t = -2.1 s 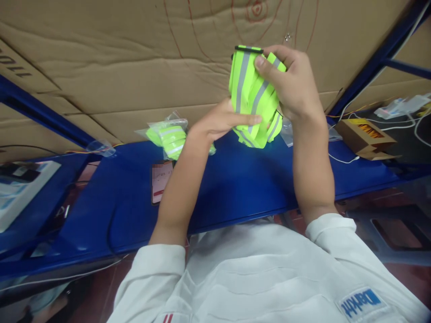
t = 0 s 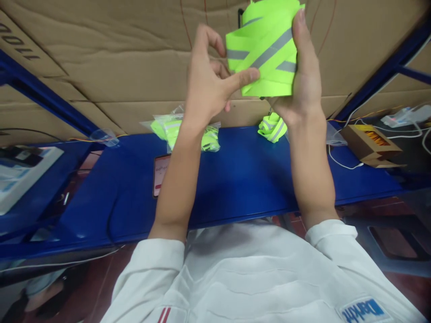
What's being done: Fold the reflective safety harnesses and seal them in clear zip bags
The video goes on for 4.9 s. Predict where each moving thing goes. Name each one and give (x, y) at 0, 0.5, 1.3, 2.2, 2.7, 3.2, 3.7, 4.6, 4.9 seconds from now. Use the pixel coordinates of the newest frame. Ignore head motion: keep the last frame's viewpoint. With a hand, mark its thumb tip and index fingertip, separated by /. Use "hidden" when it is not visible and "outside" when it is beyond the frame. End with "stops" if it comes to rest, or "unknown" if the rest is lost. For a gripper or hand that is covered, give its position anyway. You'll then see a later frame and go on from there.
neon reflective safety harness: (265, 50) (270, 51) (256, 54) (229, 152) (229, 175) (224, 162) (224, 154) (227, 159) (232, 153)
clear zip bag: (299, 134) (299, 134) (299, 134) (276, 140) (240, 141) (242, 130) (247, 132) (244, 138) (248, 135)
left hand: (259, 61)/(228, 60) (259, 59)/(280, 44) (250, 44)/(252, 49) (234, 156)/(238, 151) (235, 177)/(233, 163) (232, 163)/(224, 152) (230, 156)/(217, 149) (234, 166)/(226, 144) (238, 158)/(232, 140)
right hand: (296, 22)/(256, 14) (284, 48)/(290, 10) unknown

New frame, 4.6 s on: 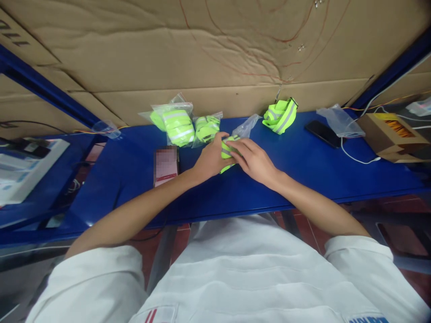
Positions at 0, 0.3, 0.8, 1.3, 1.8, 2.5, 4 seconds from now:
neon reflective safety harness: (229, 153) (233, 146) (223, 144) (230, 141) (238, 140) (234, 146) (245, 143)
clear zip bag: (245, 130) (249, 127) (232, 123) (219, 127) (229, 128) (229, 137) (246, 143)
left hand: (236, 159)/(228, 137) (241, 152)/(234, 132) (223, 131)/(218, 140) (228, 148)/(217, 134) (232, 135)/(224, 132) (230, 141)/(227, 138) (244, 160)/(249, 132)
right hand: (234, 153)/(225, 145) (243, 147)/(230, 144) (221, 155)/(218, 132) (231, 143)/(232, 126) (237, 139)/(237, 128) (235, 145)/(229, 137) (239, 136)/(245, 141)

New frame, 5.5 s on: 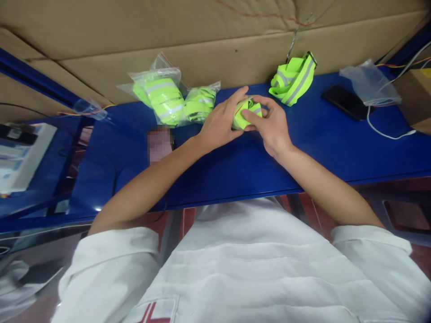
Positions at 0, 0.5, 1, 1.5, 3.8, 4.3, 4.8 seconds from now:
neon reflective safety harness: (247, 114) (222, 124) (220, 122) (220, 132) (225, 146) (227, 149) (230, 155)
clear zip bag: (246, 114) (222, 124) (221, 121) (219, 124) (224, 141) (226, 144) (230, 149)
left hand: (245, 131)/(246, 94) (240, 141)/(236, 110) (241, 120)/(234, 99) (227, 98)/(220, 96) unknown
right hand: (239, 108)/(248, 98) (227, 142)/(223, 127) (225, 129)/(211, 109) (218, 101)/(213, 78) (236, 110)/(240, 113) (229, 117)/(238, 118) (223, 123)/(234, 124)

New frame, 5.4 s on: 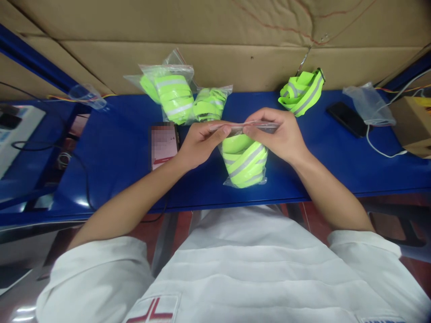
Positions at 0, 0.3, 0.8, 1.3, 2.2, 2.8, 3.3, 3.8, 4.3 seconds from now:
neon reflective safety harness: (244, 160) (245, 162) (242, 169) (244, 167) (236, 172) (233, 173) (224, 136) (247, 105) (245, 109)
clear zip bag: (244, 154) (245, 158) (243, 164) (244, 162) (237, 168) (231, 170) (214, 134) (245, 104) (246, 108)
left hand: (233, 129)/(242, 129) (238, 130)/(240, 132) (240, 136)/(233, 138) (233, 132)/(227, 133) (239, 141)/(233, 140) (237, 136)/(236, 136) (212, 113)/(209, 101) (221, 126)/(220, 119) (222, 125)/(223, 122)
right hand: (239, 130)/(246, 130) (239, 131)/(247, 132) (239, 141)/(243, 140) (244, 136)/(248, 135) (237, 140)/(240, 141) (247, 135)/(250, 135) (241, 140)/(249, 129) (260, 107)/(264, 100) (284, 100)/(303, 78)

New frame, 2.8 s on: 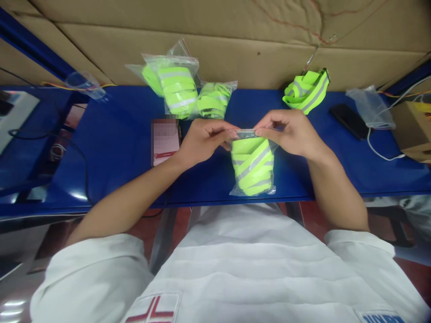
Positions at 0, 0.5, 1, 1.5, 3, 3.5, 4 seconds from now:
neon reflective safety harness: (253, 166) (238, 128) (257, 100) (255, 104) stops
clear zip bag: (253, 161) (237, 123) (257, 98) (260, 102) stops
neon reflective safety harness: (306, 91) (306, 91) (306, 91) (308, 89) (278, 50) (270, 34) (287, 31)
left hand: (243, 132)/(241, 132) (218, 108)/(214, 95) (226, 122)/(224, 114) (227, 120)/(227, 118) (266, 22)/(281, 22) outside/(251, 12) outside/(222, 17)
right hand: (252, 132)/(255, 132) (246, 137)/(253, 126) (265, 104)/(269, 98) (289, 98)/(308, 78) outside (279, 75)/(274, 33) (310, 19)/outside

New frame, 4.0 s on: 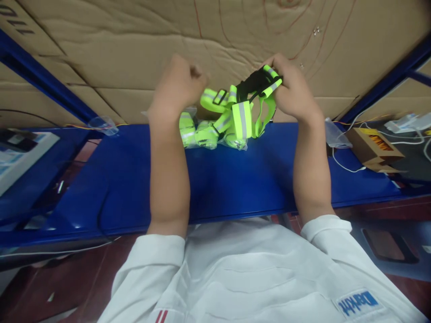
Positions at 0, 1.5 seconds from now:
neon reflective safety harness: (242, 106) (241, 117)
left hand: (216, 79)/(211, 89) (252, 102)/(251, 96)
right hand: (263, 90)/(260, 83) (252, 115)/(248, 87)

